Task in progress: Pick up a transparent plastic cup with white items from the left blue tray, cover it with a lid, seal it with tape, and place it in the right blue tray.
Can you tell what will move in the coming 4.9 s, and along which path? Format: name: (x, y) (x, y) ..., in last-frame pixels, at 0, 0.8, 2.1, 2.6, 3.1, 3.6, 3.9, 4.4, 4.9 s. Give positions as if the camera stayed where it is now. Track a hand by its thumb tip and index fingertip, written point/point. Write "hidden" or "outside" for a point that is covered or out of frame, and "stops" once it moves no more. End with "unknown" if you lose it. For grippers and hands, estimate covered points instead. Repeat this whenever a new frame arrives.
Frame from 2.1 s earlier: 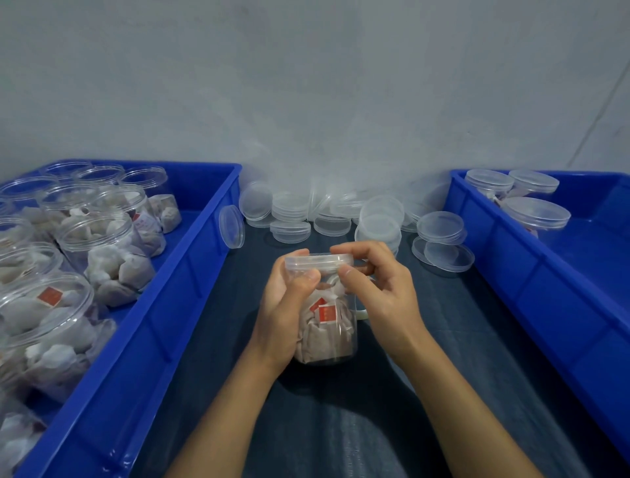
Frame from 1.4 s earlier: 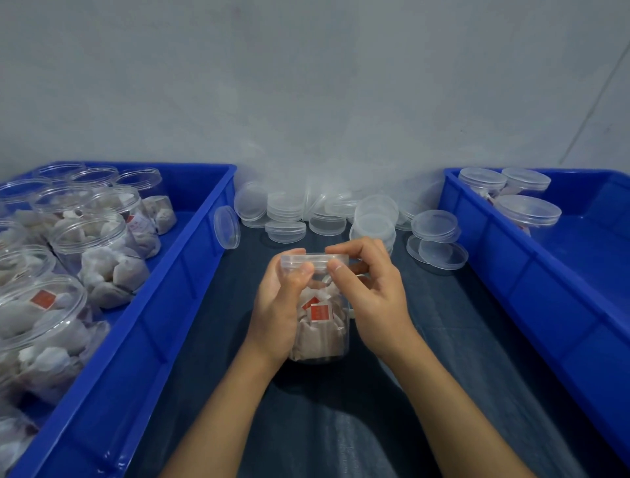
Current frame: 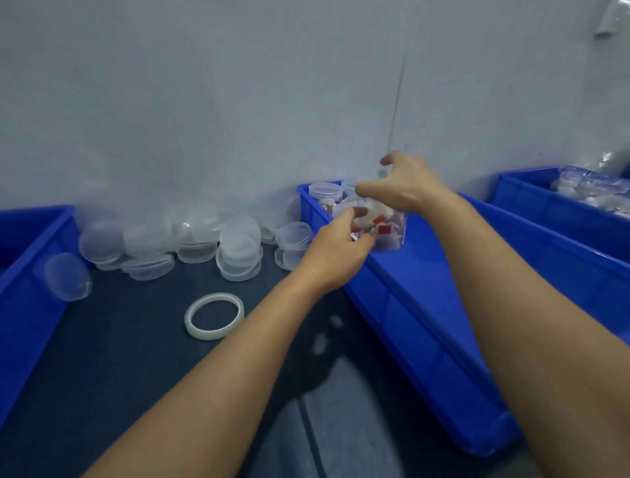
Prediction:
clear plastic cup of tea bags: (382, 224) (363, 240) stops
clear plastic cup of tea bags: outside outside outside outside (81, 296) (88, 303) (102, 301) (109, 299) (120, 298)
clear round plastic lid: (238, 248) (238, 248) (238, 248) (238, 248) (238, 248) (238, 248) (237, 247) (236, 245) (224, 228)
left hand: (371, 232)/(367, 211) (264, 270)/(264, 252) unknown
right hand: (358, 185)/(379, 164) (286, 225)/(295, 211) outside outside (132, 296)/(117, 293) (125, 296)/(100, 281) (206, 249)/(236, 225) (209, 267)/(248, 240) (195, 238)/(230, 196)

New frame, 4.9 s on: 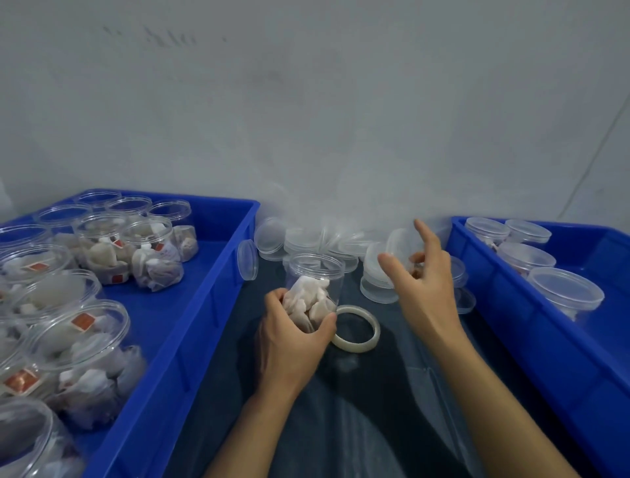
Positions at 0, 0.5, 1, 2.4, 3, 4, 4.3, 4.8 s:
clear plastic cup of tea bags: (311, 294) (345, 312) (354, 316) (352, 315) (358, 314) (372, 323) (309, 292) (316, 298)
clear round plastic lid: (405, 250) (392, 274) (382, 286) (372, 281) (383, 284) (394, 289) (308, 258) (317, 271)
roll of clear tape: (353, 328) (353, 328) (353, 328) (353, 328) (353, 328) (353, 328) (353, 328) (369, 298)
left hand: (334, 316)/(291, 298) (362, 346)/(324, 292) (366, 348)/(333, 287) (360, 328)/(332, 297) (379, 343)/(344, 292) (383, 353)/(357, 300) (332, 308)/(293, 280) (340, 320)/(296, 284)
right hand: (386, 256)/(415, 220) (389, 283)/(415, 272) (385, 294)/(382, 279) (394, 291)/(381, 286) (396, 296)/(385, 281) (392, 293)/(387, 275) (370, 313)/(375, 286) (371, 316)/(370, 315)

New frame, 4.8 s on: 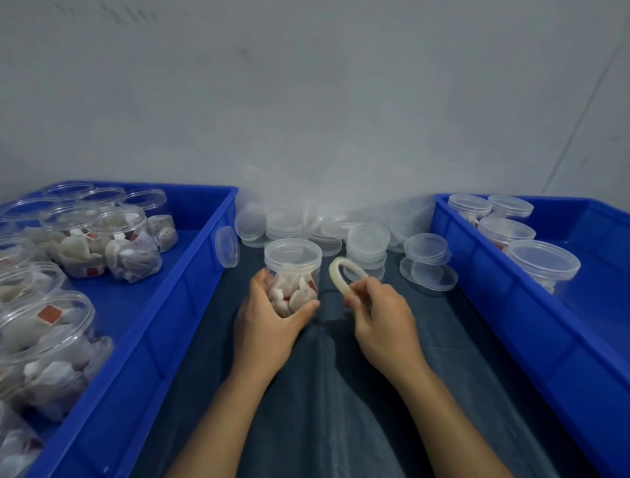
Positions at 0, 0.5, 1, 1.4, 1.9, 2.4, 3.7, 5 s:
roll of clear tape: (350, 279) (347, 269) (348, 269) (344, 272) (337, 274) (346, 271) (350, 276) (328, 297)
left hand: (317, 302)/(273, 268) (322, 281)/(314, 251) (322, 286)/(320, 269) (316, 281)/(312, 284) (309, 289)/(304, 292) (321, 287)/(316, 284) (316, 283)/(314, 289) (289, 292)/(289, 293)
right hand: (350, 296)/(349, 296) (342, 287)/(342, 284) (339, 294)/(337, 286) (340, 299)/(334, 294) (336, 302)/(329, 296) (341, 296)/(335, 291) (345, 295)/(339, 289) (318, 287)/(315, 275)

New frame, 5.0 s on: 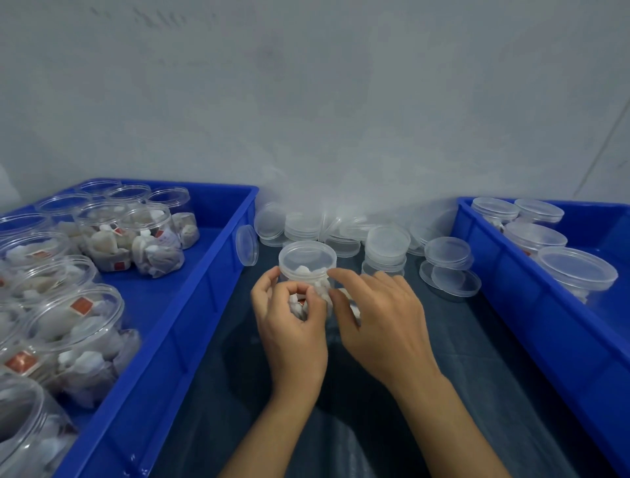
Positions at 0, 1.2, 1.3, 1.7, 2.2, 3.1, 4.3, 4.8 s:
clear plastic cup of tea bags: (308, 282) (305, 282) (305, 282) (306, 282) (306, 283) (305, 295) (316, 310) (315, 313)
clear round plastic lid: (307, 257) (307, 256) (307, 256) (306, 255) (307, 256) (305, 261) (321, 270) (321, 272)
roll of clear tape: (354, 300) hidden hidden hidden hidden (344, 284) hidden hidden
left hand: (309, 292)/(309, 293) (301, 283)/(299, 287) (301, 283)/(300, 286) (300, 283)/(292, 285) (322, 278)/(284, 254) (310, 278)/(290, 262) (324, 275)/(303, 275) (323, 276)/(307, 277)
right hand: (339, 289)/(337, 276) (341, 271)/(338, 264) (340, 271)/(339, 264) (342, 271)/(339, 266) (345, 271)/(339, 267) (345, 284)/(337, 261) (362, 282)/(358, 272) (363, 278)/(349, 262)

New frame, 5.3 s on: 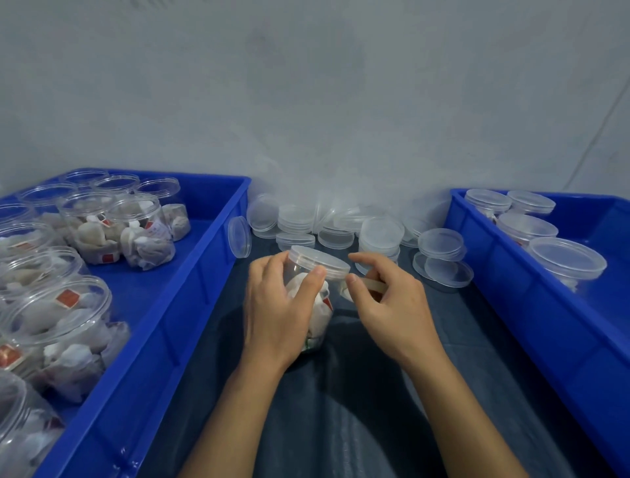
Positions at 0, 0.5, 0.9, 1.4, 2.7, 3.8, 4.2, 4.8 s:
clear plastic cup of tea bags: (310, 299) (303, 294) (301, 301) (313, 309) (329, 296) (328, 303) (319, 304) (308, 306)
clear round plastic lid: (319, 261) (310, 258) (305, 261) (318, 266) (340, 265) (342, 264) (332, 266) (315, 265)
roll of clear tape: (365, 288) (366, 288) (362, 281) (371, 280) hidden (386, 286) (375, 290) (371, 286)
left hand: (317, 268)/(301, 254) (328, 265)/(291, 245) (307, 260)/(296, 258) (304, 260)/(311, 278) (357, 305)/(310, 250) (351, 307)/(318, 258) (335, 280)/(317, 261) (304, 256)/(300, 265)
right hand: (348, 278)/(348, 259) (338, 280)/(344, 265) (357, 278)/(352, 276) (359, 276)/(358, 266) (374, 278)/(356, 261) (371, 276)/(357, 263) (357, 278)/(349, 266) (354, 277)/(348, 268)

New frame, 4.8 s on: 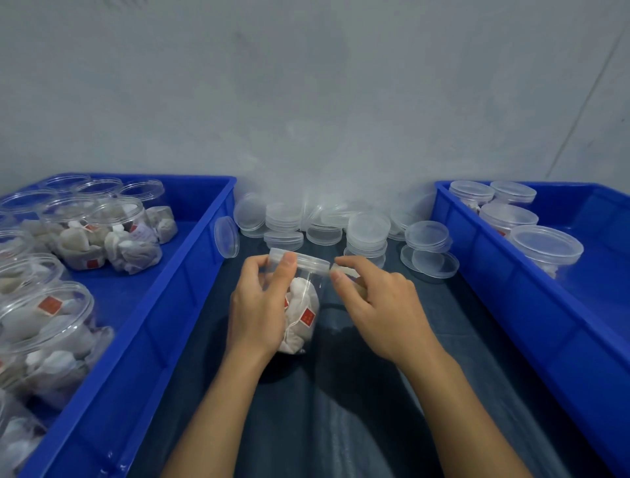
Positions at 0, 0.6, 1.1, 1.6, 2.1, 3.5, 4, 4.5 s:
clear plastic cup of tea bags: (293, 303) (302, 309) (304, 306) (300, 305) (307, 310) (295, 308) (298, 312) (303, 317)
clear round plastic lid: (299, 261) (310, 265) (312, 263) (305, 263) (312, 266) (299, 265) (303, 268) (309, 272)
roll of clear tape: (355, 280) (360, 282) (363, 283) (362, 280) (368, 284) (354, 281) (357, 283) (358, 286)
left hand: (287, 253)/(285, 262) (285, 255)/(296, 272) (301, 260)/(291, 257) (310, 261)/(285, 259) (310, 264)/(291, 260) (301, 261)/(280, 241) (298, 260)/(292, 248) (300, 267)/(297, 254)
right hand: (338, 271)/(333, 263) (340, 271)/(334, 261) (340, 269)/(337, 261) (354, 270)/(342, 251) (351, 274)/(340, 255) (350, 270)/(335, 256) (350, 269)/(330, 256) (344, 274)/(326, 255)

